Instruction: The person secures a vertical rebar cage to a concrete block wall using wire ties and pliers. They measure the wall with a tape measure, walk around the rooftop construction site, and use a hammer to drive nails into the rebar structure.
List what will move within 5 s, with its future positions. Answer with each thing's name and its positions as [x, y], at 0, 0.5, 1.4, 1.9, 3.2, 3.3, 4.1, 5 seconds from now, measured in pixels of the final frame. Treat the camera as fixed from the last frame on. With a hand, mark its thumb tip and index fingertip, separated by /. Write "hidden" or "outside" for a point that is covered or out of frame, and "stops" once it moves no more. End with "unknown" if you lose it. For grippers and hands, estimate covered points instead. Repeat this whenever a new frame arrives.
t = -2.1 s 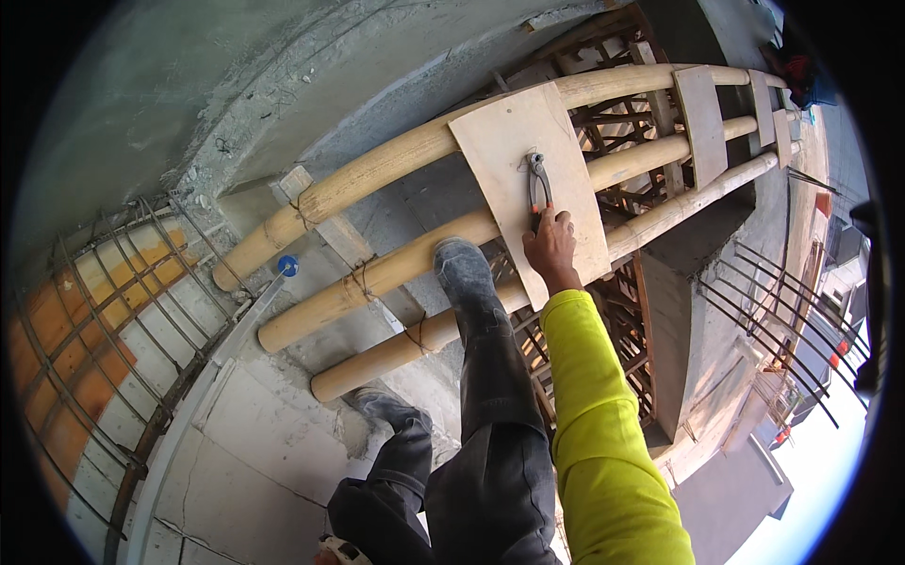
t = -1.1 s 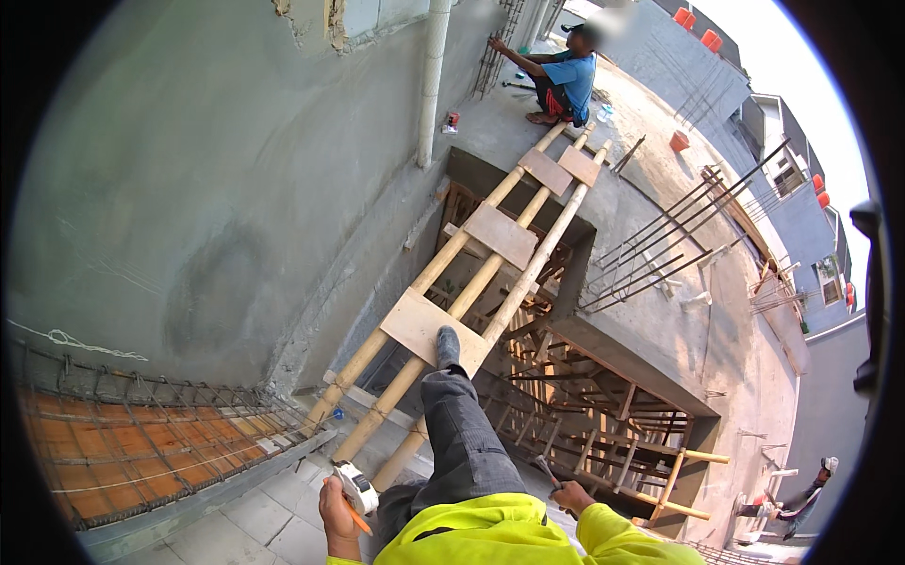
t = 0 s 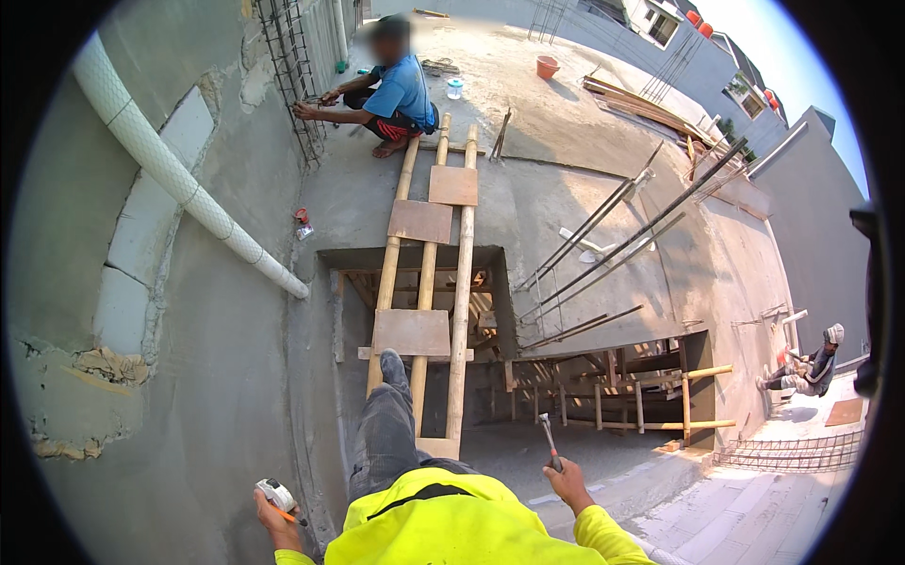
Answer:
metal pliers with red and black handles: [552, 445] [518, 274] [589, 143] [612, 177] [708, 194] [720, 184] [756, 213] [795, 270]
white tape measure: [276, 496] [292, 294] [506, 77] [575, 76] [705, 144] [714, 153] [755, 201] [795, 263]
orange pencil: [287, 516] [288, 316] [502, 76] [573, 72] [703, 139] [712, 147] [756, 194] [793, 262]
left hand: [251, 487]/[269, 485] [272, 303]/[285, 311] [479, 82]/[489, 93] [560, 78]/[568, 87] [698, 147]/[696, 153] [707, 157]/[703, 162] [751, 200]/[747, 210] [786, 269]/[783, 273]
right hand: [544, 470]/[547, 468] [515, 304]/[520, 308] [578, 148]/[578, 157] [598, 173]/[595, 184] [697, 189]/[693, 194] [710, 181]/[706, 185] [747, 208]/[744, 212] [786, 261]/[783, 268]

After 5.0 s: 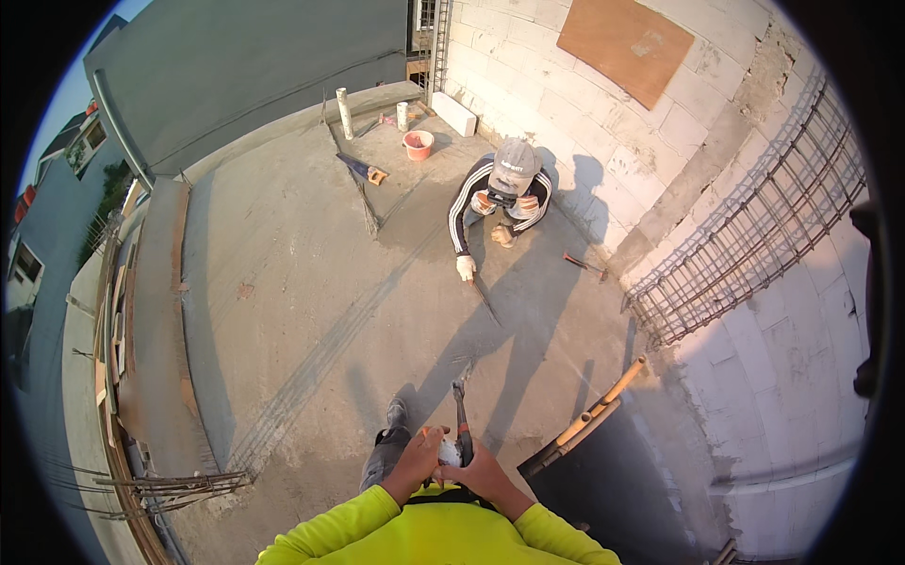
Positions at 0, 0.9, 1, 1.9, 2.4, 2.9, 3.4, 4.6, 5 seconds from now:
metal pliers with red and black handles: [462, 420] [595, 321] [615, 312] [643, 264] [619, 280] [605, 292] stops
white tape measure: [448, 452] [586, 324] [607, 317] [637, 253] [612, 272] [598, 283] stops
orange pencil: [428, 435] [576, 327] [597, 319] [636, 264] [611, 278] [602, 290] stops
left hand: [436, 429]/[450, 435] [574, 335]/[561, 339] [594, 330]/[580, 332] [627, 269]/[615, 271] [573, 284]/[562, 275] [591, 278]/[577, 270] [591, 292]/[576, 290] [589, 200]/[590, 203] [691, 172]/[693, 186]
right hand: [437, 474]/[448, 457] [572, 346]/[572, 346] [595, 338]/[594, 337] [630, 276]/[629, 278] [606, 285]/[609, 289] [597, 297]/[602, 300] [616, 319]/[615, 319] [639, 277]/[638, 282] [603, 306]/[601, 316]

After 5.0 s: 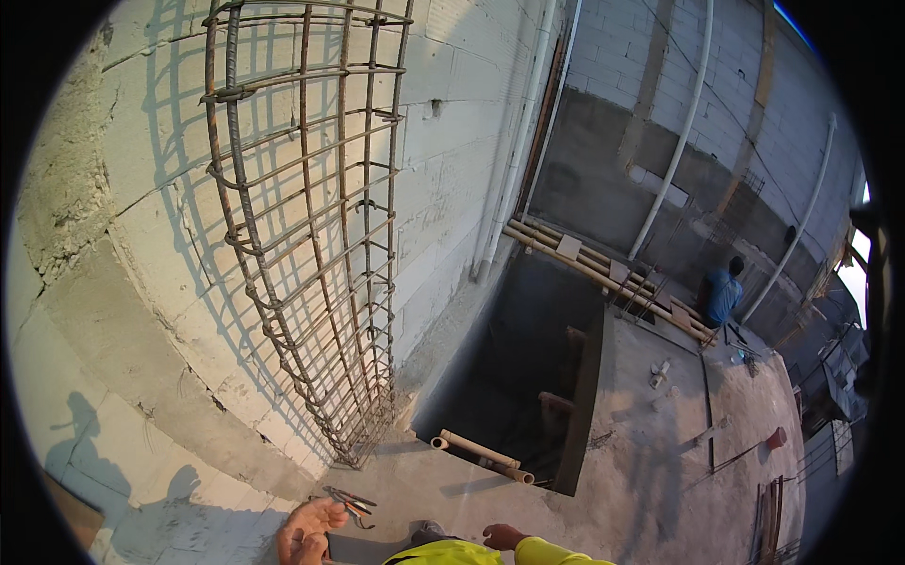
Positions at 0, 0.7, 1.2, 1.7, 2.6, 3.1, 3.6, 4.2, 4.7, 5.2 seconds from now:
left hand: [313, 536]/[322, 512] outside outside outside [725, 544]/[731, 558] [696, 508]/[690, 530] [681, 477]/[679, 475] [725, 446]/[718, 444] [734, 397]/[729, 396] [737, 357]/[733, 358]
right hand: [482, 542]/[482, 534] [515, 545]/[520, 538] outside outside outside outside outside [664, 555]/[662, 556] [690, 491]/[687, 493] [704, 467]/[700, 473]

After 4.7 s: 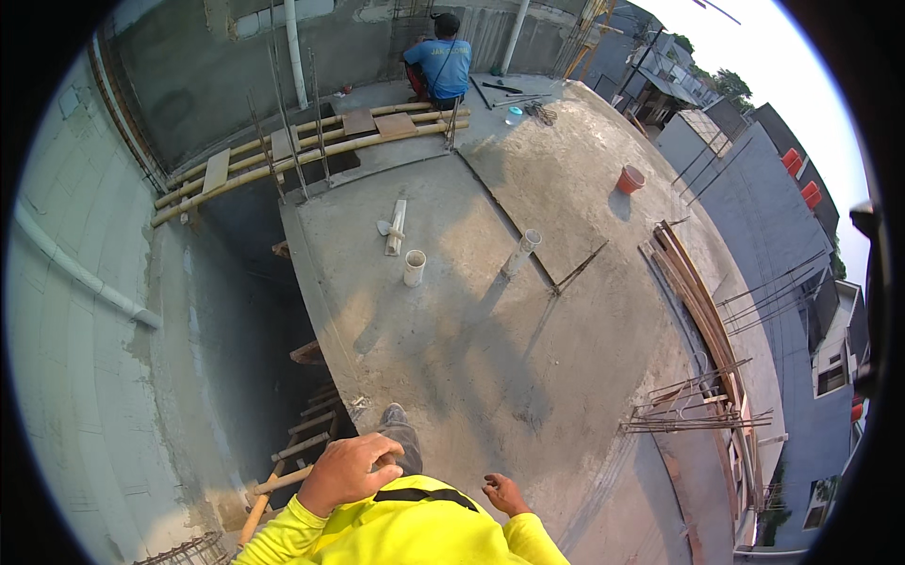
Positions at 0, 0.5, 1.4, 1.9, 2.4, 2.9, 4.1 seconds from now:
left hand: [399, 471]/[395, 452] [393, 290]/[392, 287] [467, 121]/[463, 125] [448, 68]/[444, 70] [392, 50]/[384, 49] [330, 64]/[316, 69] [311, 78]/[312, 81]
right hand: [486, 487]/[487, 478] [500, 416]/[504, 414] [525, 199]/[523, 200] [533, 170]/[532, 174] [493, 125]/[490, 128] [436, 94]/[434, 97] [350, 74]/[347, 76]

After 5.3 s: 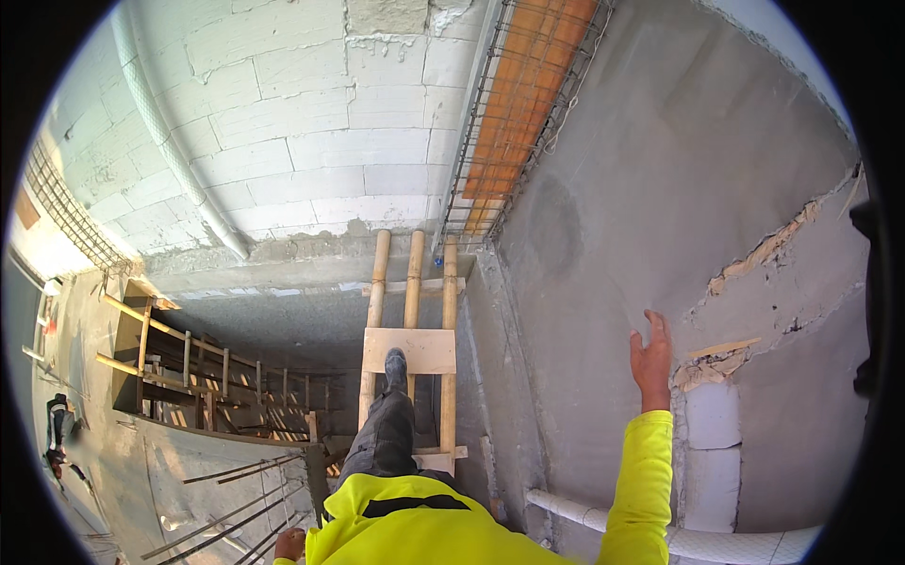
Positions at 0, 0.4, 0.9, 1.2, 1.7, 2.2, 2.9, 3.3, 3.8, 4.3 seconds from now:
white plumb line string: [564, 116] [564, 116] [564, 116] [564, 116] [564, 116] [608, 6] outside outside outside outside
left hand: [298, 532]/[302, 534] [296, 284]/[298, 280] outside outside outside [293, 28]/[295, 25] [344, 22]/[347, 19] [377, 41]/[380, 36] [271, 117]/[270, 118] [265, 122]/[262, 128]
right hand: [639, 334]/[650, 311] [746, 217]/[765, 192] [753, 221]/[774, 202] [751, 205]/[773, 190] [615, 27]/[623, 28] [613, 27]/[617, 32] outside outside outside outside

